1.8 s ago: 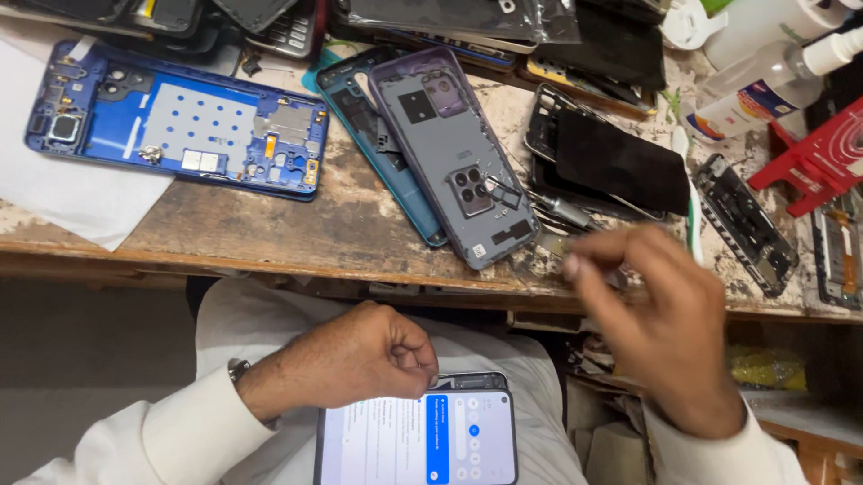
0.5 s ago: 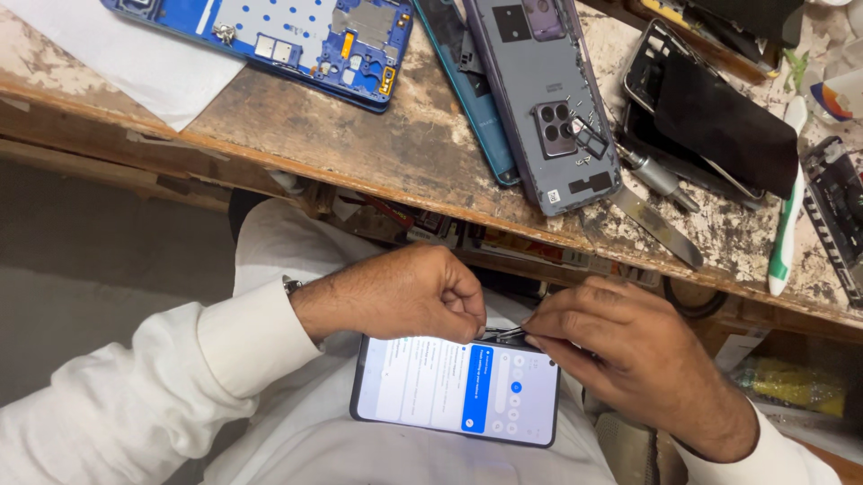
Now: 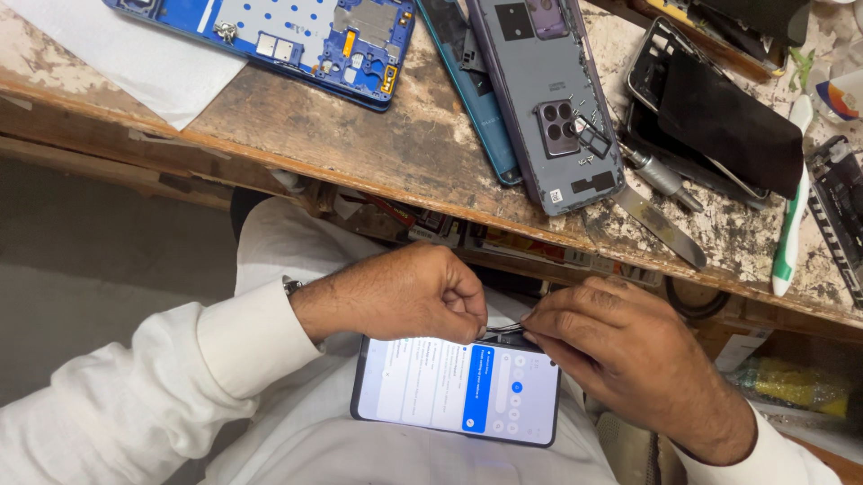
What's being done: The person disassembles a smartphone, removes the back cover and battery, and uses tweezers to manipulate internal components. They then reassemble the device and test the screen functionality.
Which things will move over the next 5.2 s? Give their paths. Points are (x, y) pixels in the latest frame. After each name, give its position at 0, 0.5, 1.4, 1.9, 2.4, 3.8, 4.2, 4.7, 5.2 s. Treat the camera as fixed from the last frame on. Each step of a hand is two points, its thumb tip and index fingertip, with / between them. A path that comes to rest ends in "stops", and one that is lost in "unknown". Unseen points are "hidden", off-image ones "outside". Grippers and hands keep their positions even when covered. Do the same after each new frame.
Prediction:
smartphone with back cover removed: (456, 387) (460, 385) (462, 381) (458, 383) (470, 379) (456, 400) (455, 399) (609, 135) (622, 24)
metal tweezers: (518, 327) (522, 328) (523, 316) (526, 312) (735, 293) hidden hidden outside outside
left hand: (475, 339)/(473, 337) (475, 337)/(472, 337) (476, 336)/(467, 337) (471, 336)/(469, 339) (447, 366)/(444, 372) (427, 372)/(426, 376) (433, 378)/(424, 379) (625, 29)/(591, 60) outside
right hand: (535, 348)/(533, 326) (540, 349)/(539, 328) (546, 341)/(547, 316) (553, 333)/(551, 309) (740, 302)/(742, 291) (442, 333)/(445, 328) (491, 341)/(492, 327) (838, 257)/(858, 251) outside

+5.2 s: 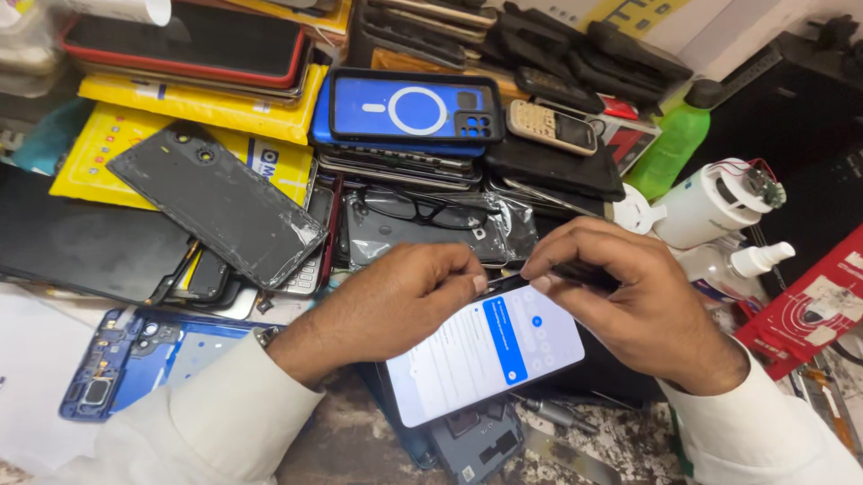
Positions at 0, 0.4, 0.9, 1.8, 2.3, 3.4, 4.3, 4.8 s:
smartphone with back cover removed: (479, 350) (480, 343) (482, 338) stops
metal tweezers: (577, 272) (538, 258) (533, 250) (510, 244) (502, 233) (499, 236) (499, 223) (504, 228)
left hand: (484, 280)/(479, 292) (470, 273)/(476, 284) stops
right hand: (547, 282)/(538, 271) (524, 276)/(508, 255) (516, 268)/(507, 248) (496, 274)/(490, 248) (490, 274)/(486, 254) (492, 266)/(481, 238) (487, 267)/(491, 238) (489, 272)/(488, 249)

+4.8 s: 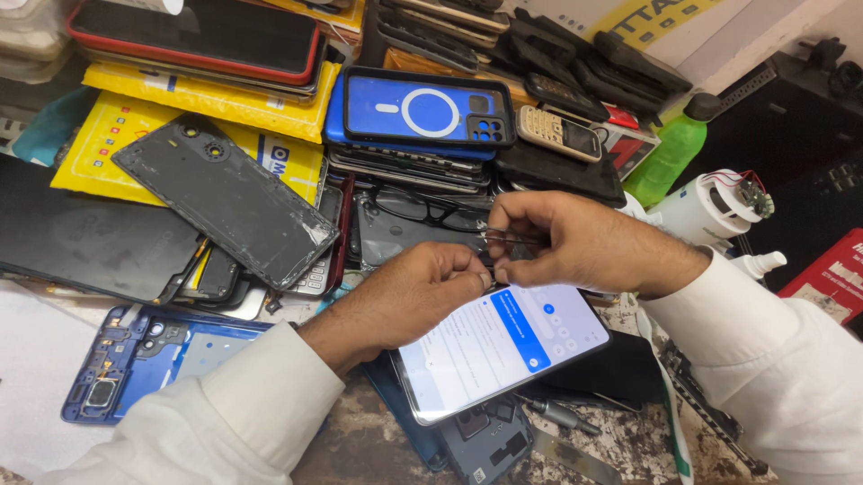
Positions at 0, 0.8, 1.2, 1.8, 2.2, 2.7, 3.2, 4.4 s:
metal tweezers: (515, 238) (509, 243) (507, 242) (499, 242) (493, 242) (510, 229) (506, 242) (494, 246)

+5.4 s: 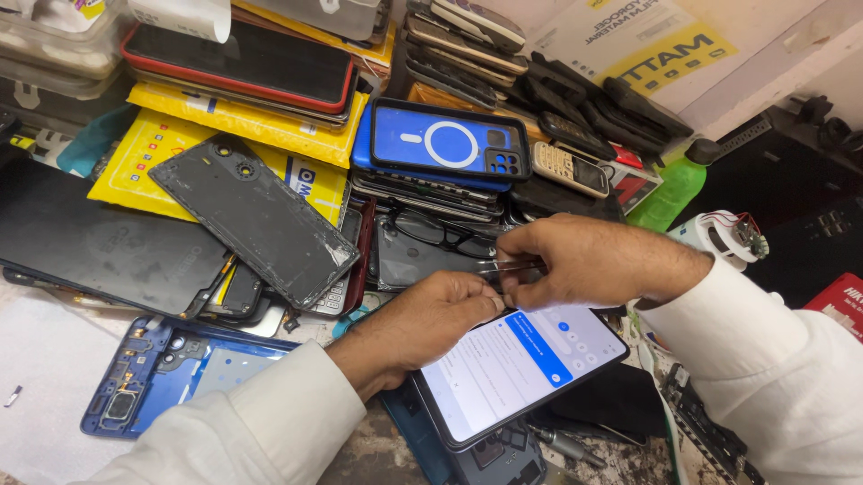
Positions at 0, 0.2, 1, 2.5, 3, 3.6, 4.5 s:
smartphone with back cover removed: (512, 364) (516, 361) (514, 362) (516, 362) (513, 366) (508, 368) (514, 345)
metal tweezers: (512, 265) (521, 262) (511, 271) (563, 241) (650, 339) (651, 360) (652, 319)
left hand: (498, 305)/(506, 326) (498, 302)/(505, 323) (499, 305)/(509, 321) (498, 304)/(508, 320) (501, 304)/(508, 318) (504, 312)/(508, 326) (503, 290)/(507, 307)
right hand: (509, 305)/(512, 286) (513, 302)/(514, 283) (512, 307)/(508, 282) (544, 264)/(539, 248) (627, 338)/(600, 309) (623, 364)/(598, 351) (637, 299)/(621, 324)

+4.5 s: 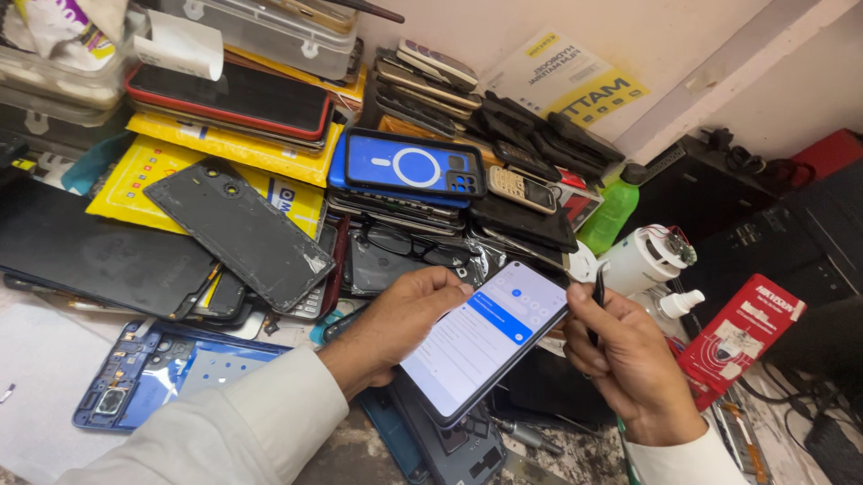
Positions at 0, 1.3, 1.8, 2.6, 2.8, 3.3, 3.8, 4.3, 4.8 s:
smartphone with back cover removed: (481, 337) (487, 341) (497, 333) (513, 313) (515, 325) (450, 313) (459, 327) (490, 311) (558, 339)
metal tweezers: (596, 304) (611, 252) (635, 280) (609, 258) (598, 259) (544, 334) hidden hidden hidden
left hand: (469, 288)/(473, 303) (478, 302)/(485, 310) (505, 319)/(511, 339) (529, 336)/(493, 309) (533, 318)/(486, 312) (453, 284)/(448, 300) (463, 283)/(468, 288) (508, 262)/(510, 262) (531, 263)/(524, 271)
right hand: (582, 288)/(571, 311) (602, 265)/(563, 235) (606, 268)/(580, 267) (582, 250)/(563, 253) (570, 248)/(552, 255) (542, 341)/(537, 308) (502, 366)/(498, 361) (622, 383)/(646, 351) (641, 378)/(689, 369)

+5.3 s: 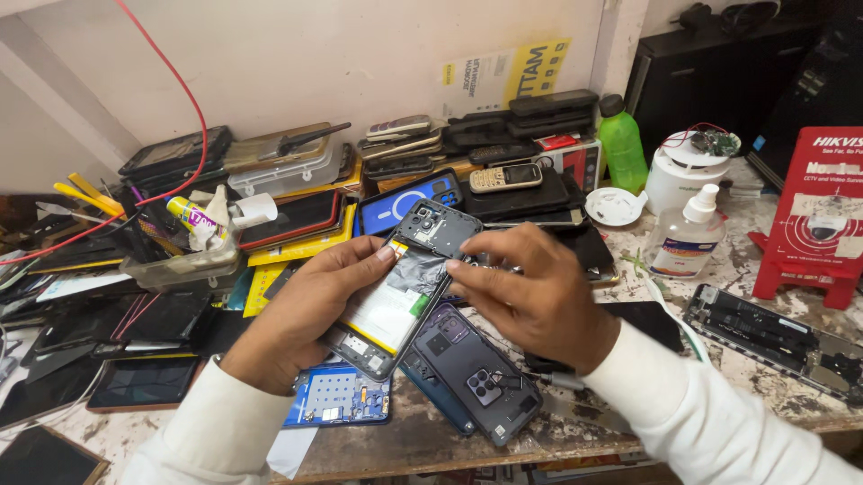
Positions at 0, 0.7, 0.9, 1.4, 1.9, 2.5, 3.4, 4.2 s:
smartphone with back cover removed: (402, 286) (429, 295) (429, 297) (444, 289) (450, 296) (453, 312) (421, 355) (418, 355)
left hand: (389, 250)/(411, 254) (409, 267)/(425, 263) (408, 283)/(424, 272) (421, 369)/(415, 332) (409, 365)/(411, 332) (383, 359)/(407, 348) (398, 284)/(423, 294) (402, 268)/(420, 295)
right hand: (464, 289)/(456, 267) (475, 294)/(464, 297) (481, 293)/(470, 296) (493, 293)/(488, 291) (497, 303)/(491, 302) (497, 315)/(488, 313) (471, 348)/(466, 347) (464, 343)/(457, 343)

